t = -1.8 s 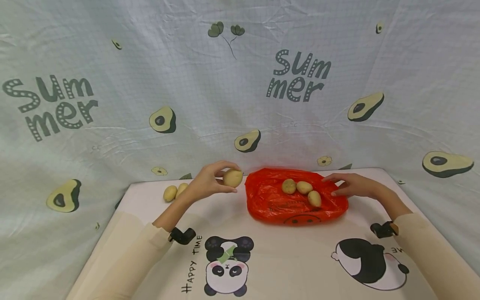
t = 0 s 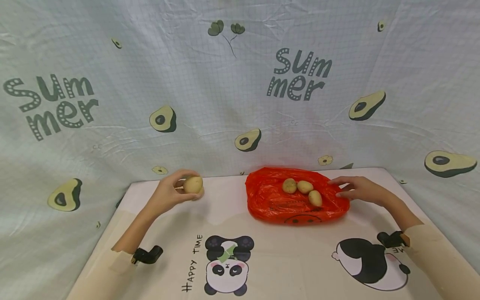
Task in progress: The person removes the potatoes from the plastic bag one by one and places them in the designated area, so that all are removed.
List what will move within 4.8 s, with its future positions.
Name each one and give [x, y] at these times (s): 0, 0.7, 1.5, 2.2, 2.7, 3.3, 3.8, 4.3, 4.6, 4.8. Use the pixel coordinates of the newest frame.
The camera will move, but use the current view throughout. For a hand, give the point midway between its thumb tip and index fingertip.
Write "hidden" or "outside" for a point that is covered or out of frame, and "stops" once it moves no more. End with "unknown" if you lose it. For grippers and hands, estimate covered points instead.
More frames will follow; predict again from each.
pale yellow potato: [193, 185] [181, 187] [167, 193] [157, 198] [152, 205] [157, 208] [160, 207] stops
left hand: [196, 187] [183, 188] [170, 193] [160, 197] [155, 205] [160, 208] [162, 206] [164, 207] [162, 201] [164, 195]

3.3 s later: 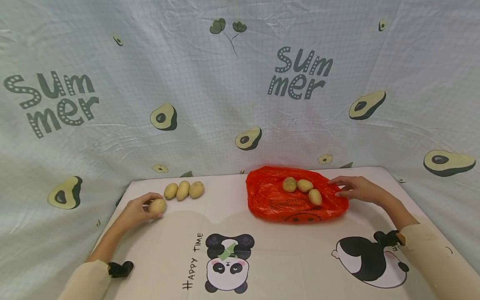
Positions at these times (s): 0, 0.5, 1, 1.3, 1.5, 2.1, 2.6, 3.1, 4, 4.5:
left hand: [160, 207] [162, 205] [164, 206] [162, 200] [164, 194] [195, 192] [225, 186] [237, 183] [260, 177] [268, 173]

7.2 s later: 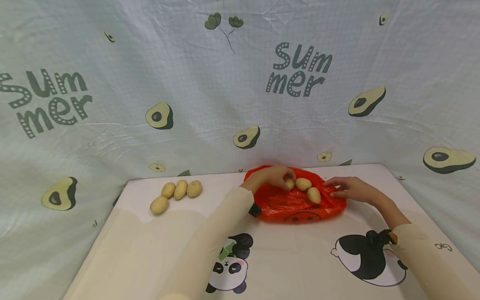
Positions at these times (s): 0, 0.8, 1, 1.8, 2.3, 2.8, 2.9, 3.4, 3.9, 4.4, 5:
darker, blotchy round potato: [289, 183] [285, 174] [279, 175] [252, 184] [241, 186] [236, 186] [234, 183] [230, 180] [226, 183] [216, 185] [210, 185]
left hand: [289, 185] [287, 177] [281, 178] [255, 187] [243, 190] [238, 189] [236, 187] [233, 181] [229, 184] [219, 186] [213, 185]

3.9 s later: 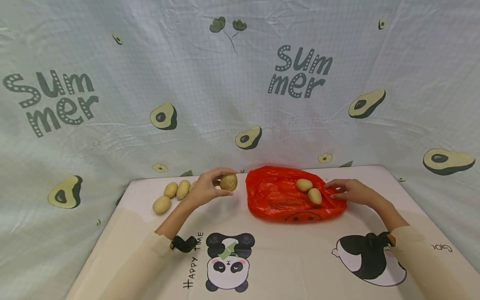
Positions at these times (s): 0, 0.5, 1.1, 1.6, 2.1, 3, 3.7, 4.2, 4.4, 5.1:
darker, blotchy round potato: [229, 182] [219, 184] [213, 184] [207, 184] [201, 185] [189, 186] [180, 189] [174, 191] [174, 193] [175, 199]
left hand: [232, 184] [222, 185] [216, 184] [210, 186] [204, 186] [192, 186] [183, 189] [177, 192] [176, 193] [176, 200]

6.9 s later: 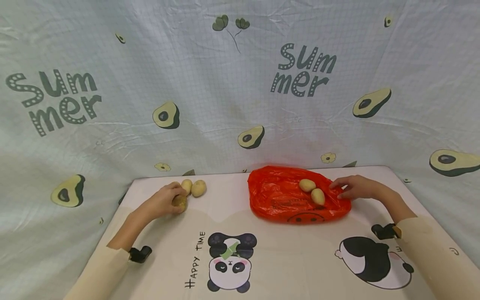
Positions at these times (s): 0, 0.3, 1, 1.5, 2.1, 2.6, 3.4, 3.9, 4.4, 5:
smooth oval yellow potato: [307, 185] [307, 185] [307, 185] [307, 185] [307, 185] [308, 185] [301, 187] [283, 185] [269, 188] [257, 189]
left hand: [182, 201] [199, 197] [258, 195] [285, 185] [312, 185] [308, 186] [300, 188] [284, 189] [273, 193] [261, 192]

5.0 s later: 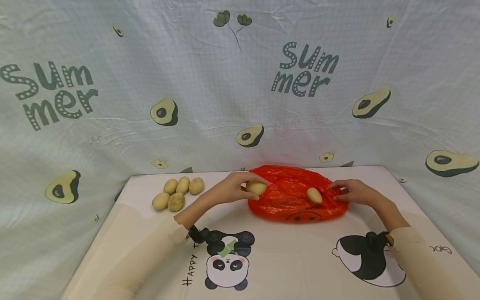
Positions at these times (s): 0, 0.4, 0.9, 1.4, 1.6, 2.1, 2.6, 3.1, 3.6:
smooth oval yellow potato: [256, 188] [241, 185] [226, 185] [220, 186] [218, 186] [211, 185] [207, 185] [202, 188] [198, 190]
left hand: [260, 192] [245, 189] [231, 189] [225, 190] [222, 189] [216, 188] [212, 189] [206, 191] [202, 192]

